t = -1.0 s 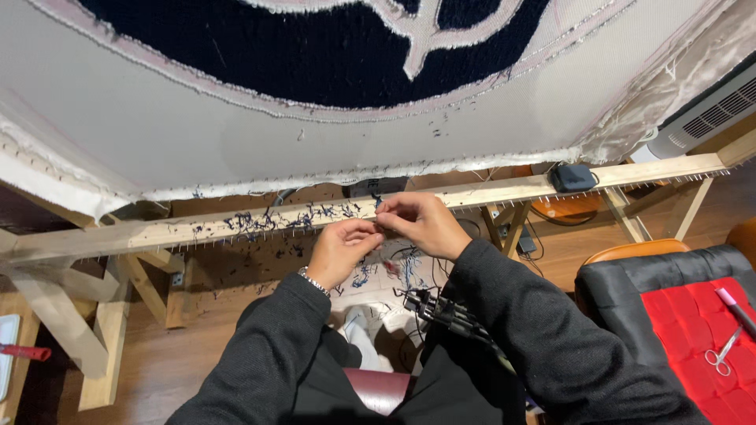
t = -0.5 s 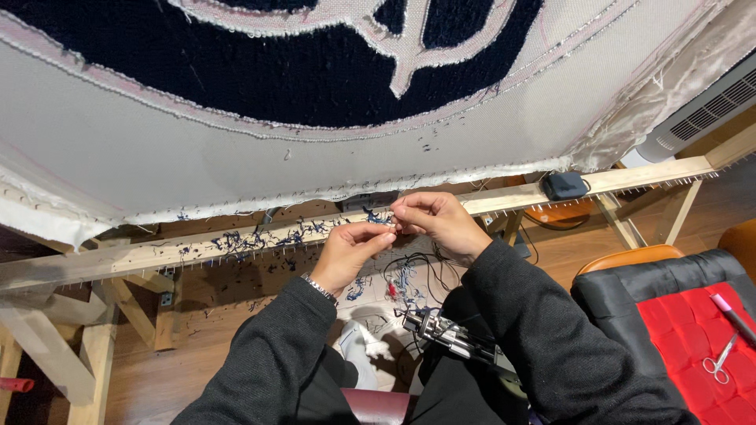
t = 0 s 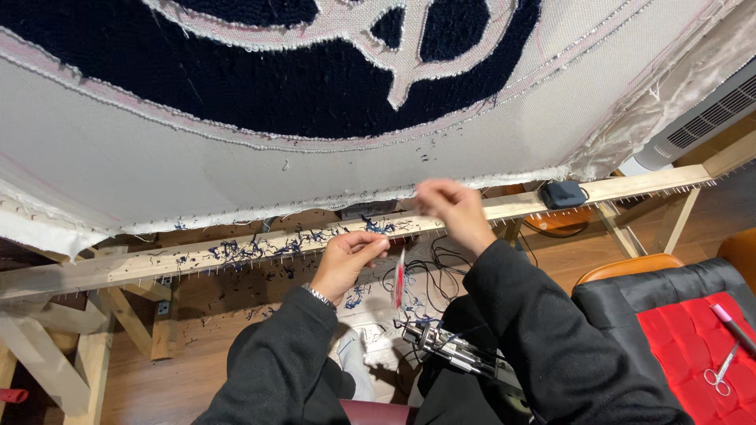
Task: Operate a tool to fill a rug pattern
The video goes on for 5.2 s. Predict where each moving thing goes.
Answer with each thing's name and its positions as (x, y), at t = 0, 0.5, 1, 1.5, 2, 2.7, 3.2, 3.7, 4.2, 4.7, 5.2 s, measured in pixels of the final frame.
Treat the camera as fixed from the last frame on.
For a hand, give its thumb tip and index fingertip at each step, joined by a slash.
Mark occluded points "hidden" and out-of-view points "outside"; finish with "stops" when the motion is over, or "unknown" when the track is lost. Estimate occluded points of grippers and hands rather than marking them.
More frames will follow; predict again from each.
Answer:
silver and blue tufting gun: (470, 355) (470, 355) (473, 359) (503, 377) (540, 380) (607, 300) (674, 263) (659, 253) (685, 252) (707, 260) (706, 255)
red yarn threader on a string: (398, 281) (434, 196) stops
left hand: (385, 244)/(386, 238) (370, 322)/(374, 326) (411, 361)/(406, 332) (438, 356)/(426, 354) (455, 343)/(451, 341) (502, 283)/(502, 283) (576, 246)/(561, 236) (562, 236)/(549, 224) (568, 227)/(543, 219) (576, 242)/(563, 250) (552, 237)/(567, 245)
right hand: (418, 192)/(415, 189) (467, 139)/(463, 138) (450, 153)/(459, 145) (535, 324)/(517, 330) (695, 277)/(633, 271) (606, 364)/(616, 327) (713, 328)/(705, 322) (682, 330)/(692, 342) (695, 333)/(720, 304) (713, 336)/(713, 328) (727, 336)/(718, 334)

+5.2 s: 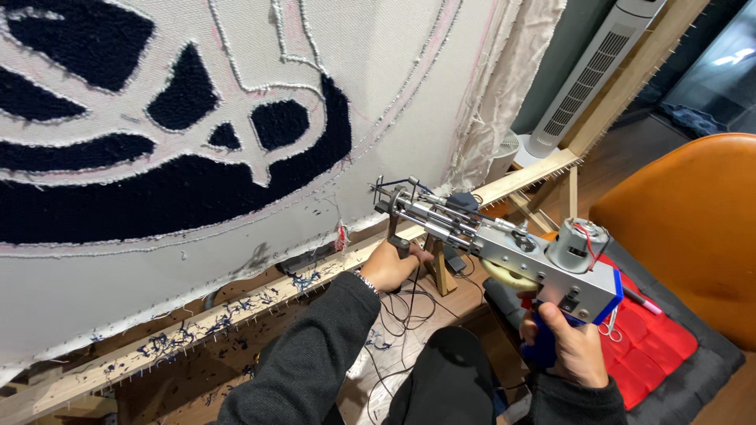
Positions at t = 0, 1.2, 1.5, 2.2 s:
silver and blue tufting gun: (502, 248) (469, 197) (465, 190) (453, 178)
left hand: (417, 257)/(431, 260) (410, 197)/(406, 189) (407, 188)/(402, 181) (397, 181)/(394, 174)
right hand: (543, 302)/(546, 300) (481, 253)/(489, 257) (472, 240)/(484, 247) (461, 227)/(467, 227)

